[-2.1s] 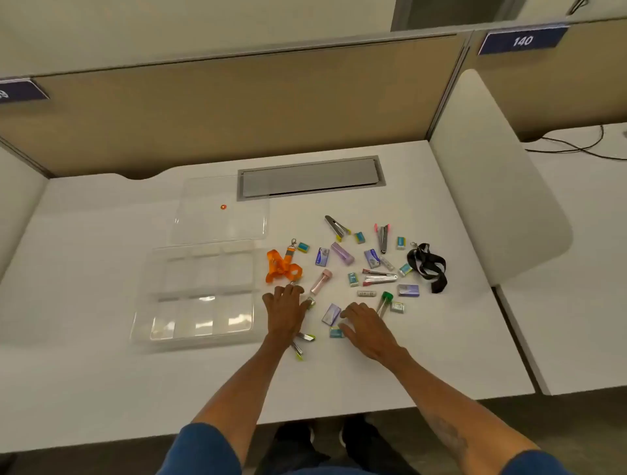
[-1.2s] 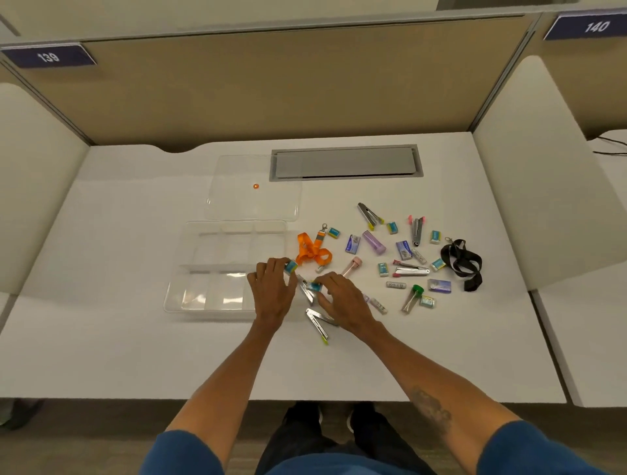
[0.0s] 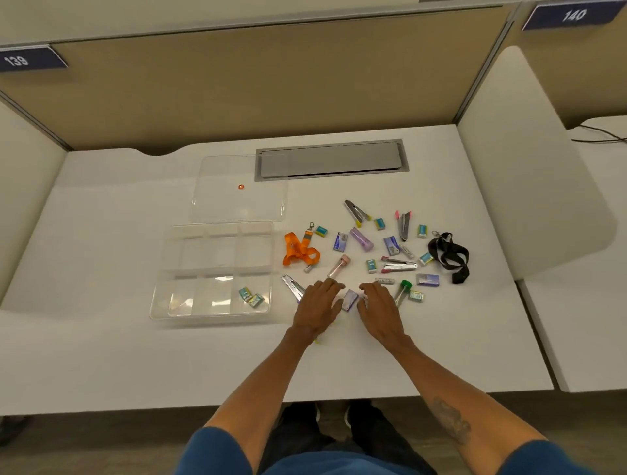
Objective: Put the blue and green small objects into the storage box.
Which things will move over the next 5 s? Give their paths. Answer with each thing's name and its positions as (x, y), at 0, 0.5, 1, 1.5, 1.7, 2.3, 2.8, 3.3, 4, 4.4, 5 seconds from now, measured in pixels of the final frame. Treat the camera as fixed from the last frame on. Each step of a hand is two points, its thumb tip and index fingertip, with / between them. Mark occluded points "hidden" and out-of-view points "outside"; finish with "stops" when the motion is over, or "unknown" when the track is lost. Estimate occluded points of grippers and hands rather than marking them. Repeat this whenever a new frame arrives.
small blue-purple staple box: (350, 300) (355, 298) (334, 272) (232, 246) (221, 249) (223, 254) stops
silver battery: (368, 302) (368, 301) (352, 277) (262, 243) (254, 250) (258, 256) (261, 261) stops
silver battery: (308, 268) (308, 268) (308, 268) (308, 268) (308, 268) (308, 268) (308, 268) (307, 267) (315, 272) (270, 250) (254, 257)
silver battery: (385, 281) (385, 281) (385, 281) (385, 281) (385, 281) (385, 281) (385, 281) (385, 281) (370, 278) (295, 247) (261, 253)
left hand: (342, 298)/(342, 285) (353, 308)/(353, 292) (337, 280)/(333, 262) (232, 254)/(228, 239) (220, 255)/(217, 243) (229, 246)/(226, 238) (292, 262)/(295, 257) (306, 268)/(307, 260) (313, 274)/(312, 267) (268, 250)/(265, 249) (248, 255)/(245, 253)
right hand: (360, 300)/(361, 288) (370, 311)/(370, 298) (348, 281)/(351, 274) (263, 245)/(264, 246) (262, 259)/(261, 258) (270, 244)/(265, 240) (348, 264)/(345, 261) (391, 291)/(390, 283) (372, 283)/(374, 277) (292, 245)/(295, 243) (261, 259)/(264, 256)

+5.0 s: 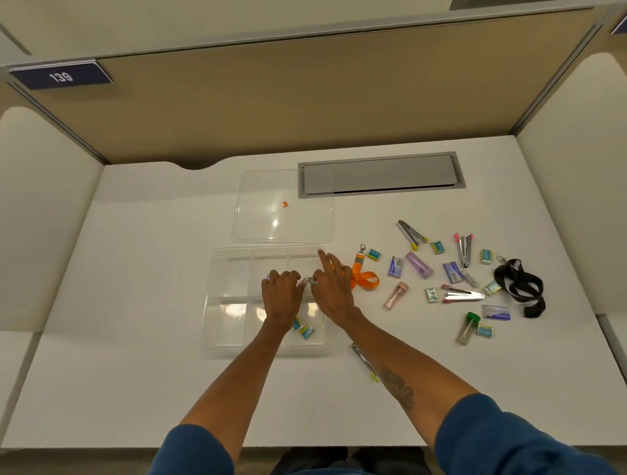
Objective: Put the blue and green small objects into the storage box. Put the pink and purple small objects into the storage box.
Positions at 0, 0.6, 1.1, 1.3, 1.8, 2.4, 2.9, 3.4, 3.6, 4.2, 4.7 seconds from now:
pink tube container: (396, 296) (396, 296) (387, 291) (383, 289) (374, 283) (270, 316) (270, 319) (270, 327) stops
small teal and yellow box: (432, 295) (432, 295) (432, 295) (432, 296) (398, 290) (314, 313) stops
small blue-purple staple box: (396, 266) (396, 266) (396, 266) (396, 266) (396, 266) (396, 266) (396, 266) (396, 266) (396, 266) (381, 260) (368, 254)
purple tube container: (419, 264) (419, 264) (419, 264) (419, 264) (419, 264) (419, 264) (419, 264) (419, 264) (419, 264) (417, 265) (381, 255)
left hand: (300, 282)/(296, 280) (361, 279)/(361, 272) (405, 304)/(408, 279) (404, 301)/(408, 282) (376, 291)/(379, 273) (276, 328)/(272, 309) (276, 317)/(273, 310) (365, 287)/(367, 279) (394, 279)/(394, 266) (400, 275)/(403, 258) (370, 257)/(369, 242)
right hand: (313, 287)/(317, 284) (409, 290)/(410, 282) (444, 310)/(436, 290) (438, 309)/(435, 290) (395, 301)/(403, 286) (319, 329)/(318, 317) (321, 321)/(320, 312) (407, 298)/(405, 288) (431, 286)/(432, 277) (428, 277)/(428, 269) (382, 263)/(388, 252)

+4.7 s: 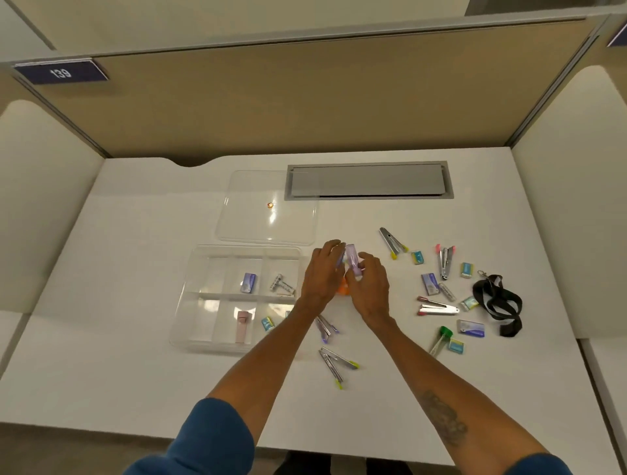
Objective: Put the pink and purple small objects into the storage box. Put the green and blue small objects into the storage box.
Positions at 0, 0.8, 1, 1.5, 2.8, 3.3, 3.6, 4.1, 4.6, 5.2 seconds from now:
small blue-purple staple box: (341, 260) (247, 278) stops
purple tube container: (354, 261) (245, 311) (250, 309) hidden (253, 325) stops
clear tube with green cap: (441, 340) (441, 340) (441, 340) (441, 340) (424, 325) (306, 289) (248, 304) (244, 316) (242, 319) (240, 323)
small teal and yellow box: (456, 347) (456, 347) (456, 347) (456, 347) (445, 339) (323, 307) (279, 319) (279, 322) hidden hidden
left hand: (340, 263)/(341, 247) (246, 286)/(246, 271) (246, 288)/(245, 272) (300, 272)/(302, 263) (430, 339)/(435, 316) (311, 303)/(307, 281) (247, 319)/(246, 294) (246, 332)/(241, 307) (277, 302)/(278, 288) (421, 312)/(423, 298)
right hand: (351, 269)/(358, 259) (233, 321)/(243, 307) (230, 322)/(246, 306) (310, 303)/(315, 295) (438, 345)/(450, 336) (315, 314)/(325, 300) (279, 327)/(281, 316) (281, 330)/(285, 322) (319, 317)/(320, 305) (463, 340)/(468, 324)

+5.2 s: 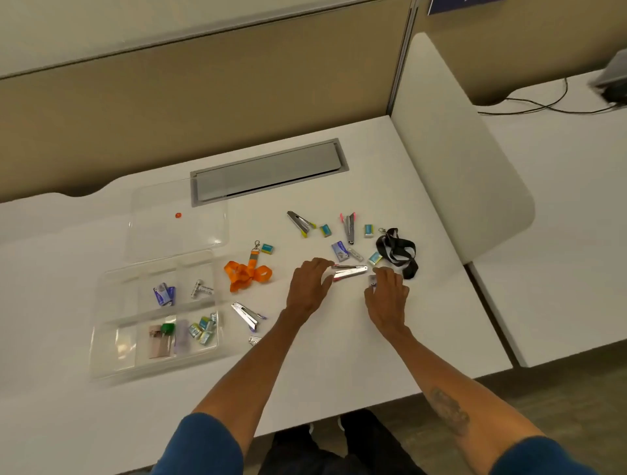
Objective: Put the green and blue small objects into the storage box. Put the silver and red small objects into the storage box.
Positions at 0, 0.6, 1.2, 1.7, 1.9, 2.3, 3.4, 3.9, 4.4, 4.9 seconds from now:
small teal and yellow box: (375, 259) (356, 256) (336, 253) (224, 290) (201, 312) hidden hidden hidden hidden hidden
small blue-purple staple box: (374, 280) (381, 284) (362, 268) (249, 270) (212, 282) (177, 288) stops
silver stapler with yellow-green tips: (255, 341) (255, 341) (255, 341) (255, 341) (255, 341) (255, 341) (255, 341) (255, 341) (268, 351) (268, 325)
silver stapler with red tips: (350, 271) (350, 271) (350, 271) (350, 271) (350, 271) (350, 271) (350, 271) (350, 271) (324, 282) (292, 277)
left hand: (330, 276)/(330, 264) (377, 268)/(375, 259) (340, 258)/(336, 245) (230, 294)/(224, 282) (206, 317)/(200, 304) (192, 323)/(184, 316) (251, 283)/(252, 275) (291, 308)/(292, 301) (275, 365)/(282, 335) (272, 334)/(274, 311)
right hand: (373, 292)/(374, 276) (383, 294)/(384, 282) (353, 273)/(366, 263) (237, 280)/(247, 266) (202, 293)/(207, 278) (164, 297)/(172, 285) (290, 265)/(287, 254) (342, 285)/(339, 270) (327, 293)/(328, 277) (286, 279)/(297, 265)

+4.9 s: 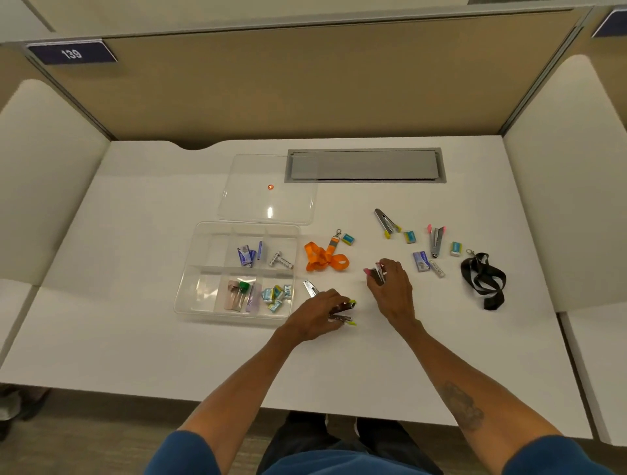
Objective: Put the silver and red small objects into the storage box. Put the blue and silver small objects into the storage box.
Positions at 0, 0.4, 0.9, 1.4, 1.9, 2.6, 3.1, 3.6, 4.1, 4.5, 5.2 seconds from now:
silver stapler with yellow-green tips: (343, 312) (279, 261) (206, 279) hidden hidden (191, 282) (197, 287) (203, 291) stops
silver stapler with red tips: (376, 273) (319, 239) (224, 259) (204, 275) (191, 287) (199, 294) (204, 294) (210, 294) stops
small blue-purple staple box: (421, 261) (421, 261) (421, 261) (421, 261) (421, 261) (421, 261) (421, 261) (421, 261) (421, 261) (421, 262) (382, 261)
silver battery: (437, 269) (437, 269) (437, 269) (437, 269) (437, 269) (437, 269) (437, 269) (437, 269) (434, 268) (431, 267) (399, 258)
left hand: (342, 323)/(348, 301) (285, 271)/(276, 247) (210, 283)/(195, 266) (210, 297)/(196, 283) (186, 289)/(187, 276) (193, 297)/(202, 285) (209, 269)/(212, 264) (294, 254)/(296, 249) (363, 262)/(365, 254) (421, 277)/(421, 249) (390, 267)/(387, 247)
right hand: (368, 274)/(380, 264) (311, 239)/(323, 228) (220, 258)/(221, 250) (199, 270)/(203, 264) (200, 285)/(183, 272) (210, 302)/(198, 302) (231, 283)/(222, 273) (329, 255)/(322, 248) (422, 263)/(422, 257) (436, 275)/(435, 265) (397, 261)/(403, 249)

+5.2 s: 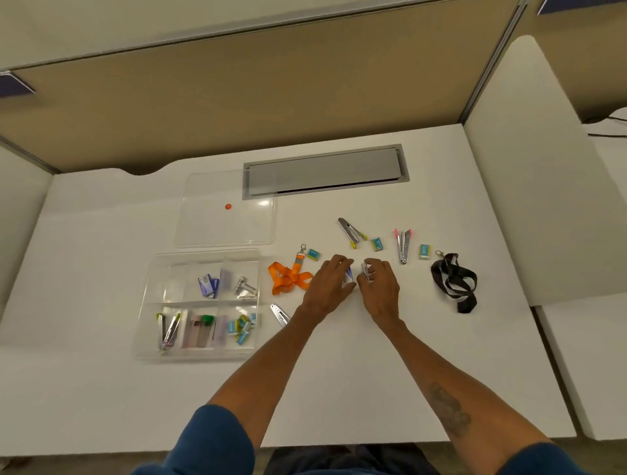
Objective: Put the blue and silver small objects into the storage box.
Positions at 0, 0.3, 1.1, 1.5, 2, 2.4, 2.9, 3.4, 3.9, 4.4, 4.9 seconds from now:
small blue-purple staple box: (349, 274) (288, 271) (210, 284) stops
silver battery: (365, 270) (298, 263) (232, 289) hidden hidden hidden hidden hidden hidden hidden hidden
small teal and yellow box: (313, 254) (313, 254) (313, 254) (313, 254) (313, 254) (313, 254) (315, 259) (288, 269) (226, 314) (232, 327) hidden
small teal and yellow box: (377, 244) (377, 244) (377, 244) (377, 244) (377, 244) (377, 244) (367, 253) (333, 267) (250, 309) stops
left hand: (355, 283)/(351, 260) (293, 278)/(288, 257) (214, 290)/(207, 270) (221, 279)/(220, 266) (288, 267)/(290, 257) (308, 264)/(310, 246) (299, 270)/(315, 256) (287, 275)/(289, 262) (229, 319)/(229, 306) (226, 319)/(223, 306) (296, 290)/(299, 280)
right hand: (362, 275)/(367, 262) (296, 268)/(297, 256) (241, 289)/(237, 283) (244, 283)/(239, 279) (332, 265)/(328, 255) (375, 256)/(373, 236) (375, 263)/(372, 250) (326, 276)/(333, 261) (245, 320)/(245, 300) (252, 313)/(248, 296) (331, 286)/(327, 273)

